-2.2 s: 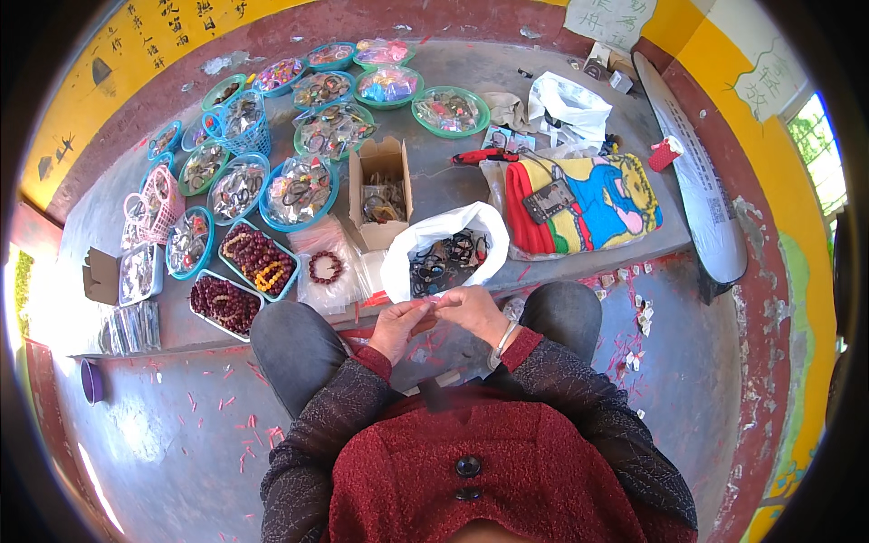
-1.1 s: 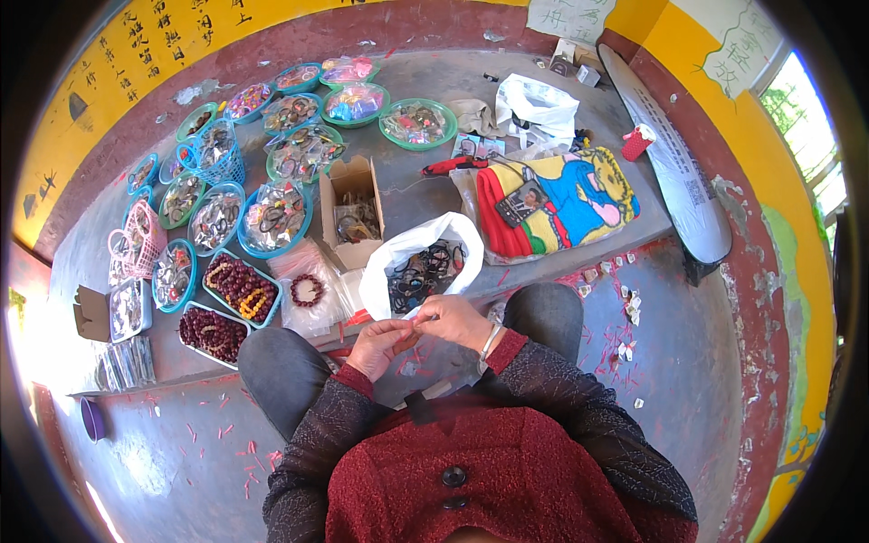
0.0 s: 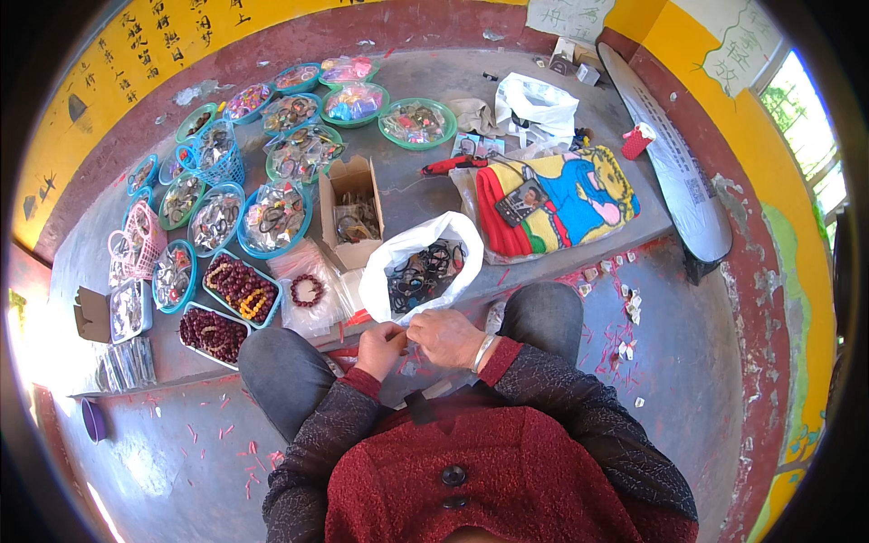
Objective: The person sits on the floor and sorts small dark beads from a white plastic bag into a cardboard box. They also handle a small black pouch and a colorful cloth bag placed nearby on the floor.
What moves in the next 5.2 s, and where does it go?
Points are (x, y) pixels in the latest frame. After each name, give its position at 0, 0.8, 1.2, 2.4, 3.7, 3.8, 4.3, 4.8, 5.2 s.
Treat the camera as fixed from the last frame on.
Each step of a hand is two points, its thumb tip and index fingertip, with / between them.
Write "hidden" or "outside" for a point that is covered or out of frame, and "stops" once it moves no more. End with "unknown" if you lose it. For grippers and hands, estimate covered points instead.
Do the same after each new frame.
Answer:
small clear plastic zip bag: (405, 337) (405, 337) (403, 335) (408, 320) (402, 319) (400, 319) (412, 322) (404, 305) (408, 331)
left hand: (404, 335)/(405, 336) (399, 330)/(399, 333) (401, 330)/(406, 333) (391, 317)/(390, 305) (405, 325)/(404, 304) (405, 326)/(405, 308) (404, 327)/(411, 322) (397, 321)/(393, 309) (400, 332)/(406, 325)
right hand: (424, 343)/(420, 338) (419, 342)/(414, 333) (414, 343)/(407, 324) (429, 309)/(418, 316) (422, 323)/(407, 320) (423, 321)/(408, 322) (423, 318)/(407, 312) (428, 317)/(427, 311) (424, 342)/(424, 337)

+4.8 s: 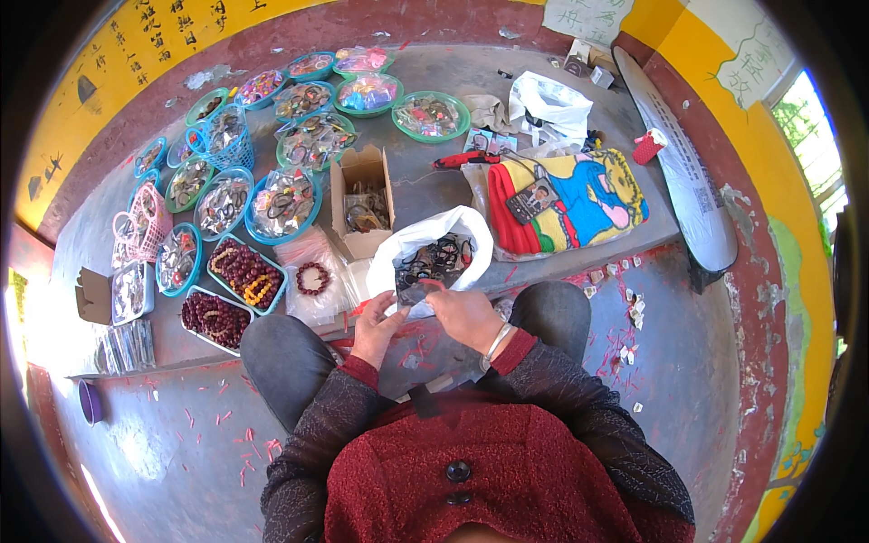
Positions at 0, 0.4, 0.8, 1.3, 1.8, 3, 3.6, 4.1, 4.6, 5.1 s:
small clear plastic zip bag: (411, 297) (414, 324) (409, 328) (430, 345) (431, 341) (421, 338) (414, 330) (411, 326) stops
dark hair tie with blue bead: hidden hidden hidden hidden (425, 272) (460, 268) (443, 262) (408, 305) (413, 311) (417, 316)
left hand: (404, 313)/(400, 300) (406, 325)/(412, 317) (398, 323)/(406, 318) (428, 345)/(435, 339) (426, 339)/(436, 335) (417, 335)/(428, 333) (411, 327)/(419, 325) (402, 322)/(405, 323) (405, 322)/(408, 322) (405, 316)/(416, 316)
right hand: (436, 310)/(435, 304) (430, 336)/(430, 330) (426, 288)/(419, 278) (424, 295)/(426, 290) (421, 279)/(420, 274) (462, 243)/(459, 247) (448, 259)/(445, 252) (419, 306)/(404, 294) (416, 316)/(416, 313) (421, 322)/(416, 312)

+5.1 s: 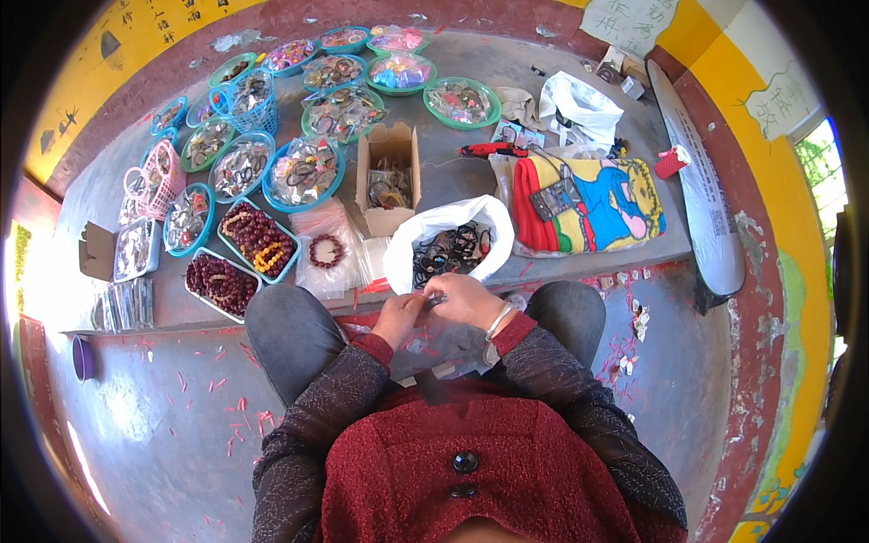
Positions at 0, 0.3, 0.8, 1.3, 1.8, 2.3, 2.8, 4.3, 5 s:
left hand: (419, 299)/(429, 300) (420, 297)/(429, 300) (423, 298)/(431, 300) (423, 297)/(434, 303) (418, 292)/(434, 295) (418, 290)/(433, 295) (407, 283)/(424, 281) stops
right hand: (436, 306)/(432, 295) (441, 296)/(437, 285) (439, 295)/(435, 291) (440, 292)/(427, 285) (439, 296)/(418, 277) (437, 308)/(413, 285) (449, 288)/(422, 263) (445, 290)/(422, 268) (438, 294)/(418, 277)

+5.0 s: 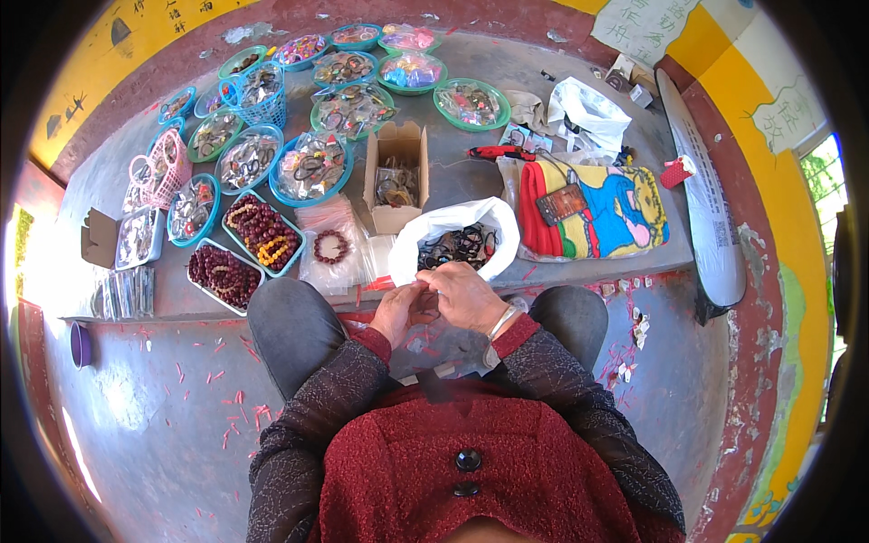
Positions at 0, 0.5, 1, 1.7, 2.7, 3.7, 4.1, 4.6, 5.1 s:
right hand: (442, 294)/(422, 276) (439, 292)/(423, 274) (439, 290)/(423, 272) (428, 297)/(418, 283) (430, 292)/(432, 290) (434, 293)/(435, 288) stops

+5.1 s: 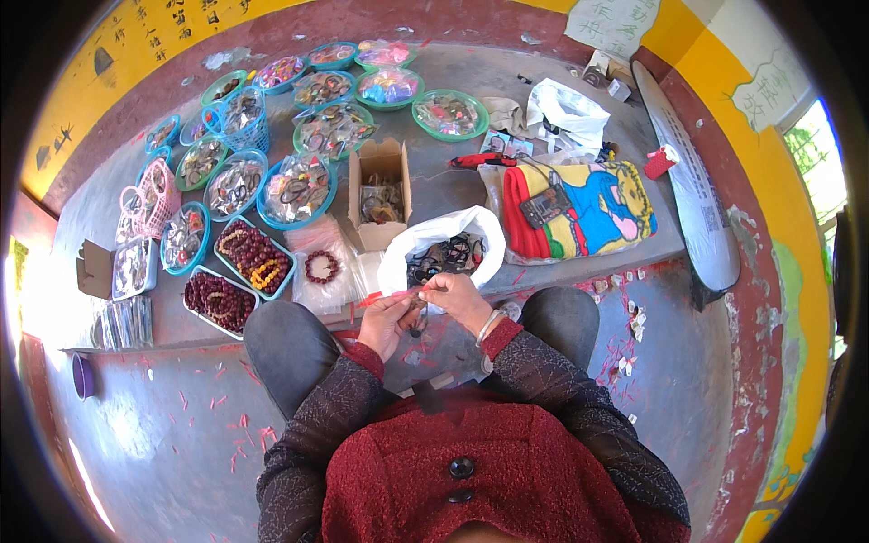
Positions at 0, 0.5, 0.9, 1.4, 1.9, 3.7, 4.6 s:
left hand: (404, 301)/(413, 295) (404, 300)/(412, 291) (402, 298)/(412, 293) (412, 307)/(421, 303) (420, 317)/(429, 318) (414, 304)/(428, 300) (405, 310)/(417, 307)
right hand: (422, 296)/(425, 294) (425, 297)/(424, 295) (429, 295)/(430, 296) (421, 304)/(418, 301) (422, 311)/(426, 313) (660, 344)/(659, 342) (537, 255)/(546, 218)

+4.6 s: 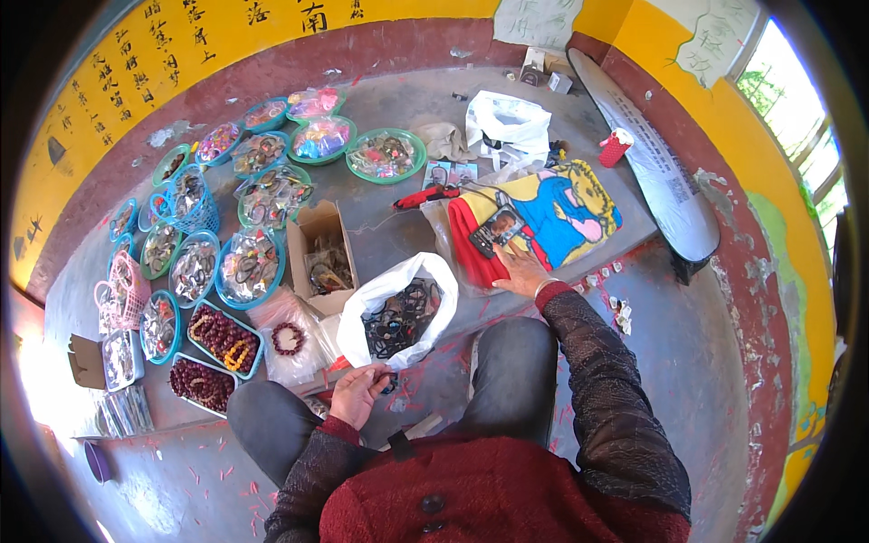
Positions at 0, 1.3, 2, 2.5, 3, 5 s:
small clear plastic zip bag: (384, 380) (400, 381) stops
dark hair tie with blue bead: (388, 383) (404, 382) stops
left hand: (369, 372)/(380, 367) (388, 371)/(400, 368) (390, 372)/(401, 369) stops
right hand: (496, 284)/(499, 244) (518, 244)/(531, 221) (518, 243)/(529, 221) (491, 262)/(493, 236) (493, 267)/(498, 238) (502, 269)/(501, 239)

